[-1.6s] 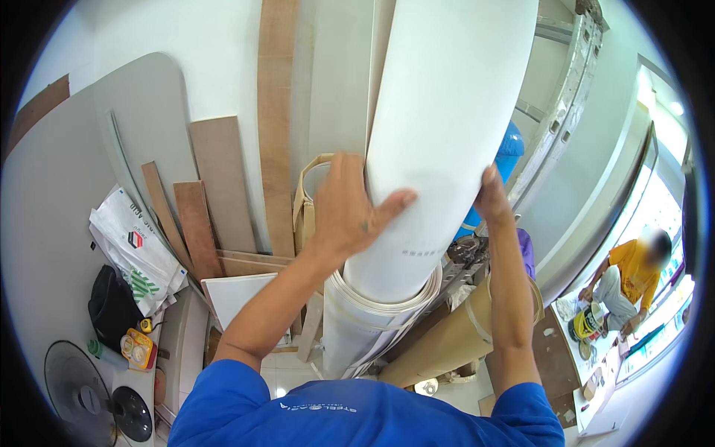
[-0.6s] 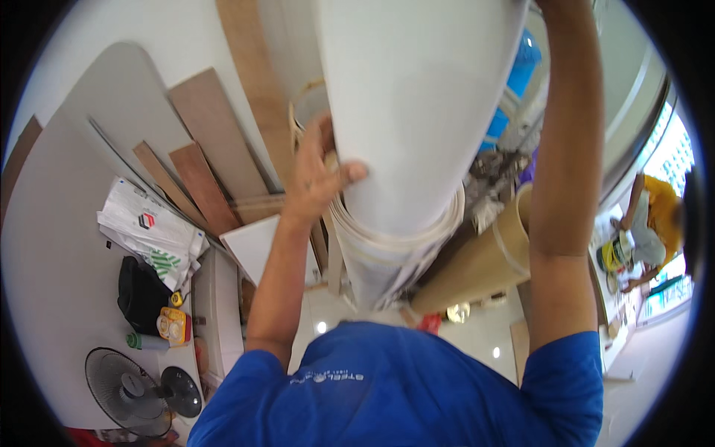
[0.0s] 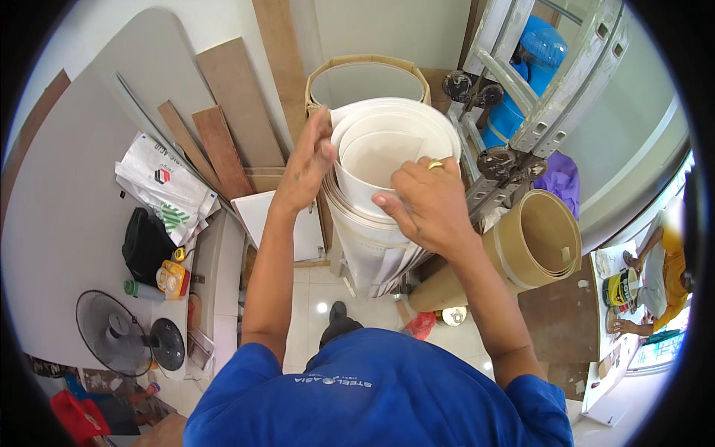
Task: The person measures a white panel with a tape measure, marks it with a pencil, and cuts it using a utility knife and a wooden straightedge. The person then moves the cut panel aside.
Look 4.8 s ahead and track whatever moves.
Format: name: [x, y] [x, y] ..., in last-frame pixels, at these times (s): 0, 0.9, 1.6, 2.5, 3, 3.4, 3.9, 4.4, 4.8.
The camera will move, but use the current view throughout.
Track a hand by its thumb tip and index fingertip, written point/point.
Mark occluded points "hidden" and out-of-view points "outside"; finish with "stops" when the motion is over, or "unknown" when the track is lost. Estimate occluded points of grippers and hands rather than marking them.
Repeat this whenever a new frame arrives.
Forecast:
rolled white laminate sheet: [393, 156] [387, 173] [397, 173] [397, 173] [397, 173] [397, 173] hidden hidden hidden
left hand: [339, 141]/[328, 110] [393, 195]/[394, 163] [400, 154]/[403, 110] [386, 131]/[408, 101] [388, 80]/[390, 67] [371, 329]/[391, 322] [384, 362]/[390, 358] [419, 391]/[419, 385] [392, 404]/[395, 397]
right hand: [375, 201]/[404, 195] [408, 162]/[403, 125] [450, 327]/[453, 322] [287, 375]/[287, 376] [310, 414]/[310, 412] [273, 429]/[272, 426] [273, 394]/[272, 390] [277, 365]/[276, 360] [281, 366]/[281, 361]

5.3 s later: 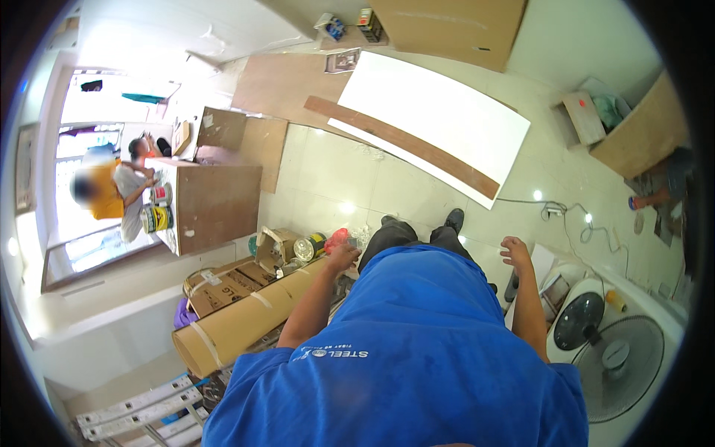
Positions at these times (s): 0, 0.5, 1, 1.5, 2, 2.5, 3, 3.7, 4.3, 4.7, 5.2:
yellow tape measure: hidden hidden hidden [513, 402] [513, 402] [513, 402] [513, 402] [513, 402] [511, 401] [466, 407] [442, 399]
left hand: [362, 249]/[360, 254] [385, 227]/[378, 232] [356, 219]/[358, 224] [378, 164]/[376, 165] [391, 216]/[398, 210] [433, 245]/[434, 238] [451, 259]/[450, 252] [397, 265]/[391, 252] [444, 281]/[436, 268] [492, 357]/[496, 349] [439, 390]/[436, 381]
right hand: [502, 239]/[501, 238] [448, 239]/[452, 232] [423, 235]/[429, 229] [422, 265]/[423, 261] [407, 317]/[407, 320] [403, 321]/[399, 318] [391, 347]/[392, 342] [509, 390]/[512, 400] [513, 388]/[509, 396] [472, 391]/[470, 392] [447, 385]/[445, 383]

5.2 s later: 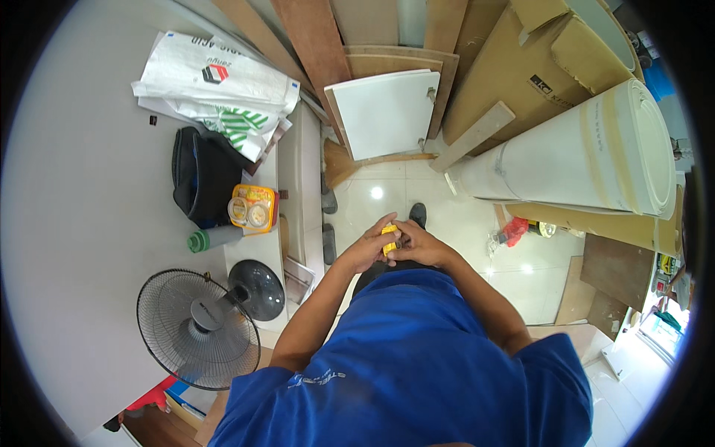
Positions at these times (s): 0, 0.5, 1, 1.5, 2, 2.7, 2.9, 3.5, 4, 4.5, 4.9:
yellow tape measure: [389, 238] [418, 201] [403, 164] [394, 179] [320, 186] [317, 143] [313, 139] stops
left hand: [395, 232]/[397, 216] [403, 181]/[421, 187] [393, 158]/[402, 158] [399, 174]/[400, 168] [336, 194]/[333, 192] [326, 135]/[319, 144] [325, 129]/[317, 140] stops
right hand: [391, 252]/[387, 227] [433, 194]/[427, 194] [424, 172]/[421, 168] [409, 185]/[406, 189] [447, 166]/[445, 168] [443, 111]/[445, 106] [441, 107]/[442, 107] [441, 104]/[446, 110] [440, 102]/[448, 107] [444, 102]/[450, 102] [447, 104]/[452, 104]

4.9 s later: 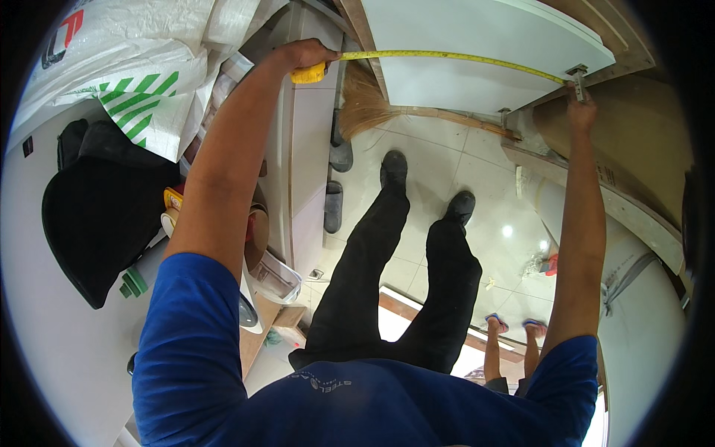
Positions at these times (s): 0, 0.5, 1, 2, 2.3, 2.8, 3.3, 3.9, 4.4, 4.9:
yellow tape measure: [308, 73] [308, 72] [309, 72] [310, 73] [310, 73] [309, 74] [308, 75] [307, 76] [331, 76] [343, 78]
left hand: [344, 55]/[323, 69] [344, 55]/[323, 69] [344, 56]/[323, 69] [344, 57]/[321, 70] [344, 56]/[321, 70] [343, 57]/[321, 70] [343, 58]/[321, 71] [342, 59]/[321, 72] [366, 57]/[358, 59] [369, 56]/[369, 56]

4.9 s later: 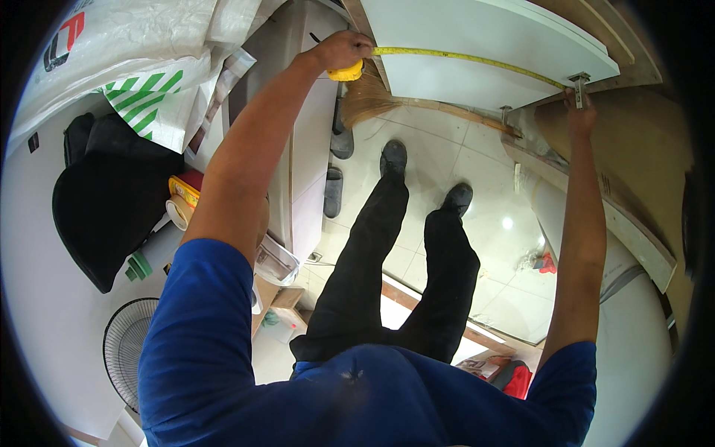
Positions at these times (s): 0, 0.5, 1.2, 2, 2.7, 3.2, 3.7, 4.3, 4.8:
yellow tape measure: [345, 70] [329, 126] [328, 242] [487, 372] [523, 400] [493, 412] [492, 407] [521, 382] [485, 391]
left hand: [371, 50]/[371, 49] [356, 113]/[351, 121] [369, 229]/[355, 215] [494, 352]/[500, 337] [513, 388]/[521, 381] [483, 404]/[491, 398] [481, 399]/[488, 394] [512, 381]/[514, 377] [477, 389]/[478, 385]
right hand: [567, 87]/[570, 84] [567, 156]/[567, 150] [435, 364]/[436, 360] [397, 368]/[397, 365] [387, 362]/[387, 356] [381, 357]/[382, 353] [384, 357]/[384, 350] [406, 362]/[405, 354] [395, 363]/[394, 353]

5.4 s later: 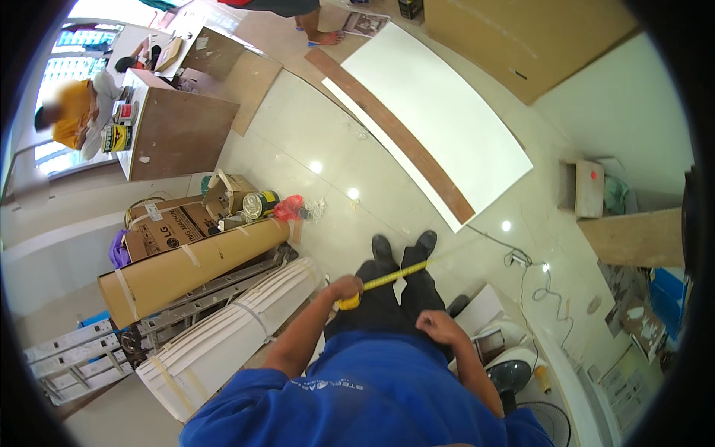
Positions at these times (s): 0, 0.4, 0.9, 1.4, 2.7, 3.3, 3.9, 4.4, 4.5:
yellow tape measure: [349, 301] [328, 344] [317, 335] [303, 346] [341, 207] [311, 206] [254, 278] [264, 256] [270, 250]
left hand: [358, 295]/[358, 294] [338, 329]/[341, 334] [326, 324]/[326, 328] [302, 333]/[297, 333] [356, 213]/[350, 216] [324, 210]/[317, 211] [271, 272]/[268, 272] [268, 248]/[269, 247] [273, 235]/[273, 238]
right hand: [416, 326]/[417, 324] [409, 353]/[411, 351] [399, 355]/[399, 356] [462, 293]/[459, 294] [389, 316]/[384, 312] [433, 383]/[435, 385] [439, 381]/[437, 385] [410, 373]/[406, 378] [400, 369]/[402, 374]

